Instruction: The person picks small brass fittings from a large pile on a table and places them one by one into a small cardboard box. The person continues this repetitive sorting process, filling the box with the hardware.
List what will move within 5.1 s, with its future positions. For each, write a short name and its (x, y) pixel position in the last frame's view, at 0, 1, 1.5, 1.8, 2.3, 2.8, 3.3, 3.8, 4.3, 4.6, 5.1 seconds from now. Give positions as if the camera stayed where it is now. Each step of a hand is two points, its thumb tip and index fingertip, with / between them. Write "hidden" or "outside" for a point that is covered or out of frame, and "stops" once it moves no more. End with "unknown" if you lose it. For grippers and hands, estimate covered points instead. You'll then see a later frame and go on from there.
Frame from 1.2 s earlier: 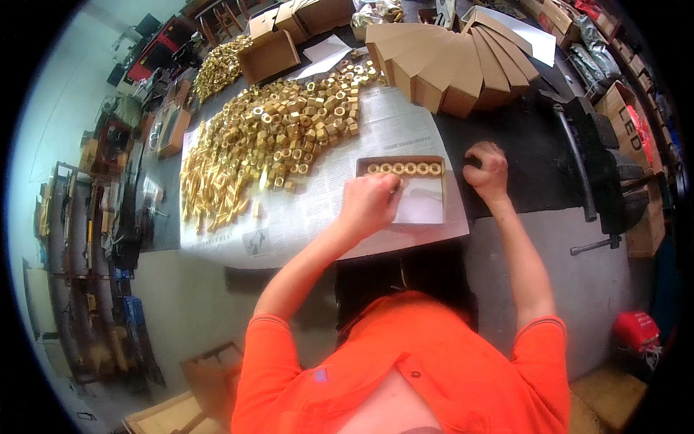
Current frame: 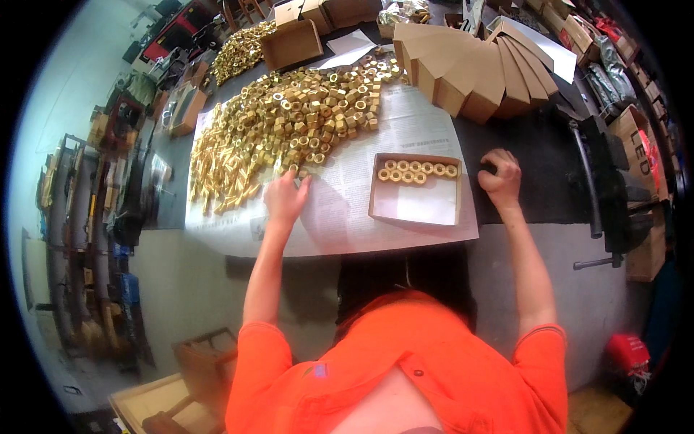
brass hex nut: (303, 175) (312, 181) (340, 168) (360, 170) (396, 174) (432, 180) stops
brass hex nut: (318, 158) (318, 158) (318, 158) (318, 158) (318, 158) (318, 158) (321, 164) (324, 176) (341, 225) (348, 238) (351, 230)
left hand: (308, 177)/(294, 178) (319, 182)/(311, 181) (340, 171)/(334, 170) (424, 194)/(420, 189) (433, 186)/(422, 186) (327, 160)/(317, 150) (327, 168)/(317, 157) (319, 168)/(325, 174) (326, 210)/(340, 224) (338, 220)/(354, 240) (339, 214)/(353, 232)
right hand: (486, 170)/(486, 162) (485, 171)/(486, 163) (484, 171)/(485, 163) (484, 170)/(484, 163) (484, 170)/(484, 163) (485, 170)/(485, 163) (486, 170)/(486, 163) (486, 169)/(486, 162) (421, 254)/(407, 227) (386, 264)/(356, 237) (397, 267)/(378, 247)

